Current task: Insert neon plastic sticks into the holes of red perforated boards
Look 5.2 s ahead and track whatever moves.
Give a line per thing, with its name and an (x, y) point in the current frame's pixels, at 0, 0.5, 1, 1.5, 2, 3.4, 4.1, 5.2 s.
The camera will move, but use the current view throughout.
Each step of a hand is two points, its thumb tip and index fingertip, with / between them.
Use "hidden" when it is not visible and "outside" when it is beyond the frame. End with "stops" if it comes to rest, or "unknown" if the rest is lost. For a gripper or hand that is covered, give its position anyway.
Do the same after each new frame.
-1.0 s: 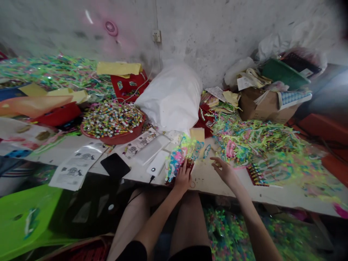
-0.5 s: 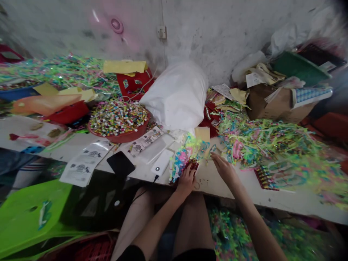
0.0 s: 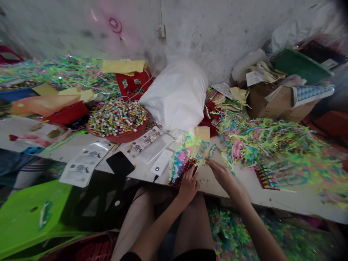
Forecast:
teal neon plastic stick: (212, 151) (212, 151) (212, 151) (213, 154) (210, 160) hidden hidden hidden
green and blue neon plastic stick: (229, 164) (229, 164) (229, 164) (229, 164) (229, 164) (229, 164) (232, 167) (210, 164)
left hand: (195, 182)/(199, 173) (195, 177)/(198, 167) (195, 169)/(196, 165) (195, 168)/(196, 166) (194, 181)/(195, 172) unknown
right hand: (214, 169)/(204, 162) (204, 152)/(201, 149) (213, 156)/(213, 153) (208, 160)/(209, 162) (203, 162)/(204, 164) (192, 160)/(199, 165) (230, 176)/(230, 177) (200, 167)/(201, 167)

